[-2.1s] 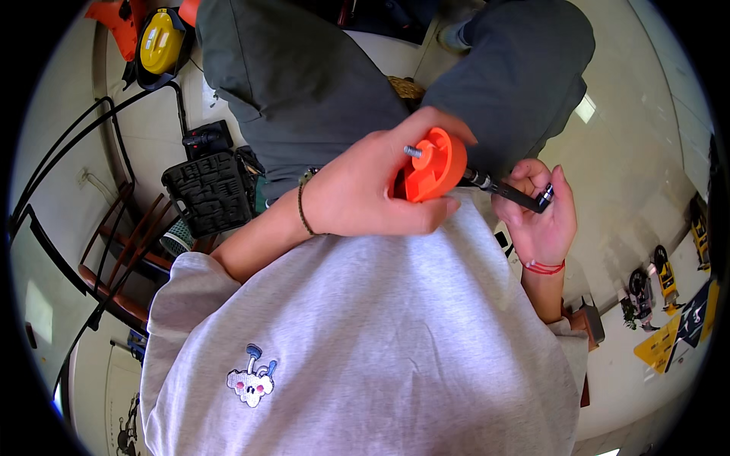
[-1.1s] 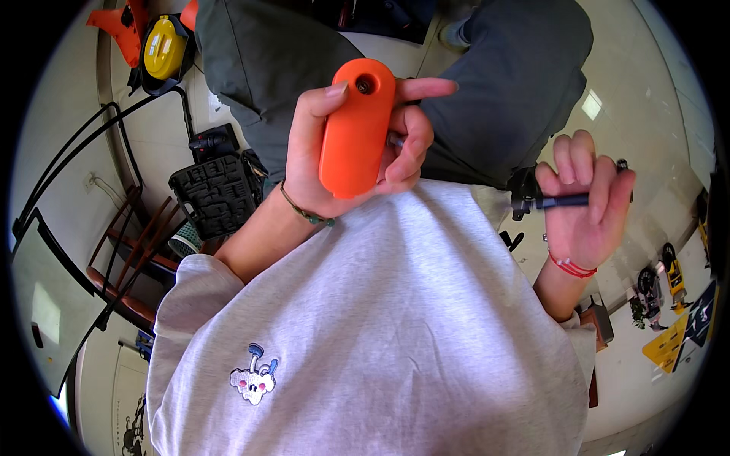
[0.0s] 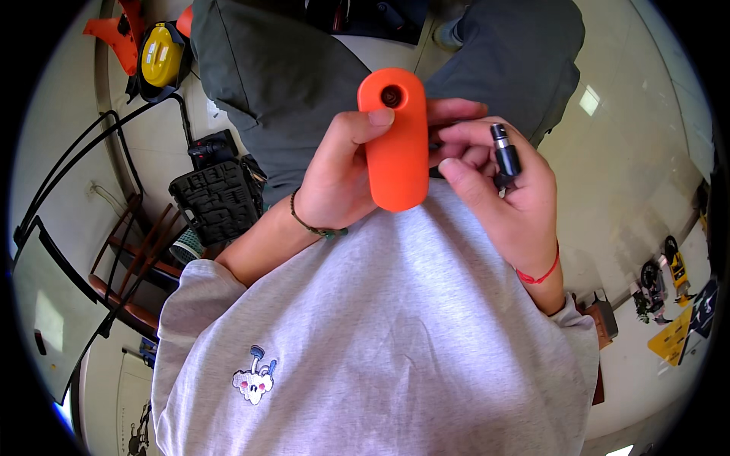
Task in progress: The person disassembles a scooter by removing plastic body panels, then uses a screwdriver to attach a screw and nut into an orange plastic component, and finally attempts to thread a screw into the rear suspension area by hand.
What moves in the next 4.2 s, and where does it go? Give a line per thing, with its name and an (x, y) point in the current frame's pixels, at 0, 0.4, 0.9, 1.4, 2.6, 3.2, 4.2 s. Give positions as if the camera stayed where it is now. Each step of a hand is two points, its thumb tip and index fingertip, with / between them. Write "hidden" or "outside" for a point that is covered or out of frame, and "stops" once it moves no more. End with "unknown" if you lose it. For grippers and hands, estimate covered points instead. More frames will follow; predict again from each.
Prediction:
small orange oval plastic cover with bolt: (395, 140) (456, 114) (597, 170) (620, 200) (609, 77) outside outside
black L-shaped socket screwdriver: (505, 162) (490, 154) hidden hidden hidden hidden (575, 63)
left hand: (383, 99)/(469, 103) (493, 170)/(488, 98) (528, 232)/(557, 107) (548, 243)/(608, 140) (377, 99)/(387, 68) (201, 73)/(199, 49) (264, 10)/outside
right hand: (449, 172)/(451, 140) (440, 190)/(463, 117) (521, 255)/(513, 187) (529, 278)/(526, 193) (574, 75)/(570, 71) (508, 0)/(511, 5) (575, 60)/(572, 56)

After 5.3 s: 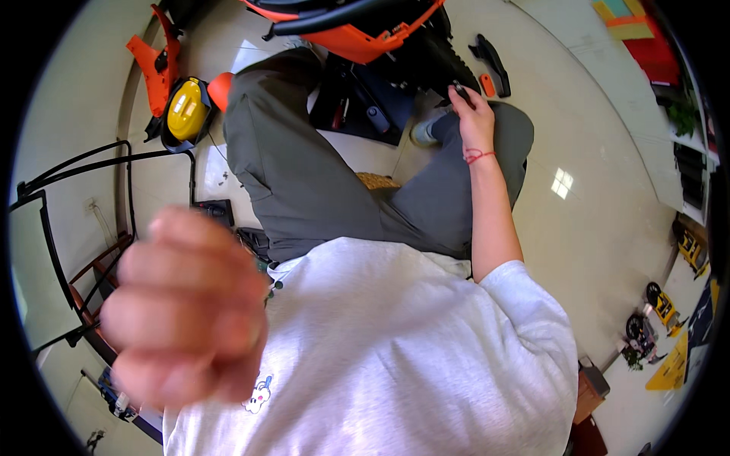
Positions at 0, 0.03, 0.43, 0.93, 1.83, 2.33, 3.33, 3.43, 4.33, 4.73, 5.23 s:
black L-shaped socket screwdriver: (462, 93) (459, 94) (431, 110) (378, 117) (440, 55) (473, 26) (466, 29) (467, 29) hidden hidden hidden
left hand: (231, 360)/(222, 350) (225, 400)/(218, 379) (169, 428)/(188, 407) (302, 120)/(304, 113) outside outside outside outside outside outside outside
right hand: (451, 89)/(451, 87) (448, 90)/(450, 89) (422, 106)/(420, 105) (376, 119)/(381, 113) (490, 36)/(480, 39) (483, 33)/(472, 33) (493, 34)/(483, 34) (496, 33)/(485, 33) (491, 22)/(471, 23) (475, 28)/(464, 30) (470, 29)/(462, 34)

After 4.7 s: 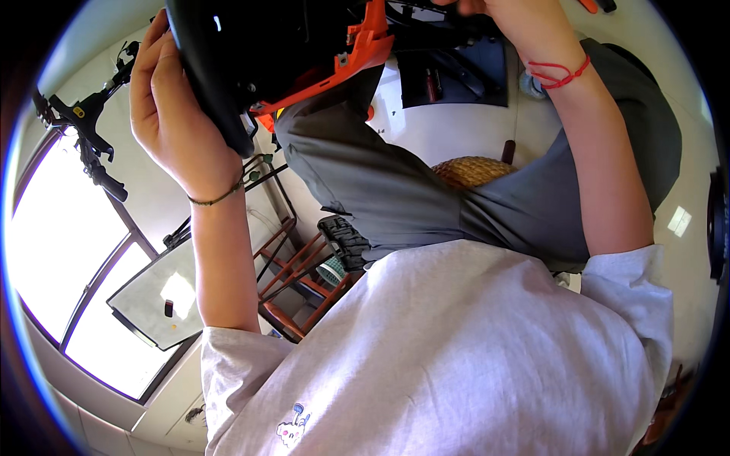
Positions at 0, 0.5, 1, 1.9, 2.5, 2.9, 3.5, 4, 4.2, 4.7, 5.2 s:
black L-shaped socket screwdriver: hidden hidden (454, 33) (410, 15) outside (448, 105) (449, 106) (479, 129) (486, 123) (478, 106) (439, 92)
left hand: (166, 59)/(174, 26) (162, 58)/(178, 21) (168, 54)/(200, 24) (241, 90)/(203, 54) (353, 167)/(356, 155) (363, 98)/(370, 88) (324, 42)/(336, 27) (321, 42)/(351, 22) (336, 62)/(364, 51) (397, 80)/(404, 77) (424, 71)/(444, 77)
right hand: outside outside outside outside outside (474, 98)/(461, 104) (446, 106)/(440, 109) (485, 131)/(482, 128) (489, 127)/(487, 119) (493, 119)/(491, 109) (443, 106)/(442, 94)

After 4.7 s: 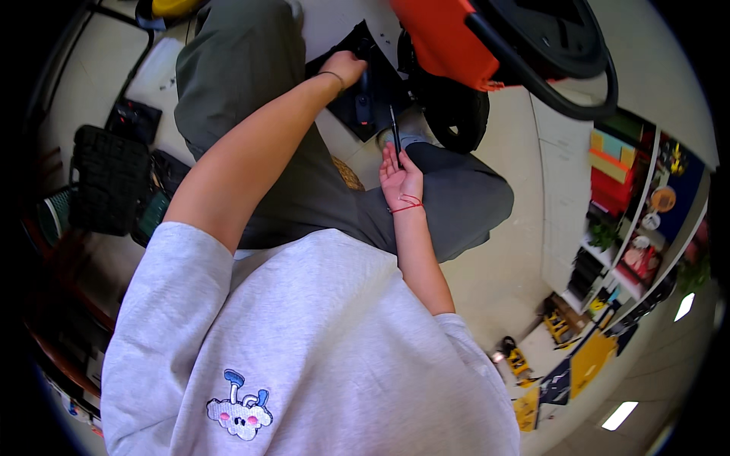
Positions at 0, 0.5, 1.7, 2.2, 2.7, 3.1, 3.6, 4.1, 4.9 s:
black L-shaped socket screwdriver: (396, 138) (392, 109) (412, 109) (414, 106) (412, 111) (414, 107) (411, 104) (404, 92) (391, 74)
left hand: (363, 66)/(360, 68) (402, 91)/(403, 106) (386, 107)/(382, 103) (402, 28)/(420, 36) (403, 32)/(417, 37) (399, 36)/(415, 46) (404, 35)/(418, 47) (393, 31)/(399, 44) (392, 19)/(403, 30)
right hand: (402, 155)/(400, 147) (397, 123)/(393, 113) (413, 108)/(404, 107) (416, 99)/(408, 99) (415, 96)/(405, 96) (415, 98)/(407, 97) (412, 98)/(409, 92) (406, 87)/(402, 81) (390, 72)/(396, 67)

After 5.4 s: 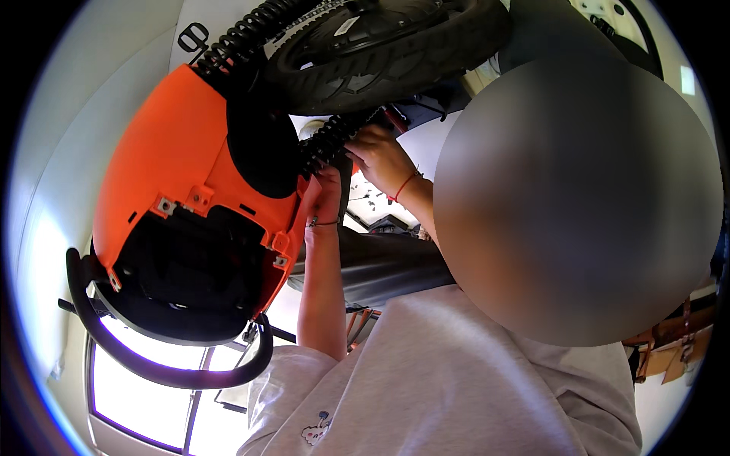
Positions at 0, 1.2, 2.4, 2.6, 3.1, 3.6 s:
black L-shaped socket screwdriver: hidden (368, 144) (410, 167) (401, 184) hidden outside
left hand: (292, 173)/(301, 154) (324, 158)/(331, 147) (369, 198)/(376, 179) (370, 229)/(377, 197) (282, 320)/(283, 304) unknown
right hand: (351, 155)/(348, 145) (396, 137)/(386, 139) (441, 148)/(430, 153) (432, 153)/(420, 163) unknown

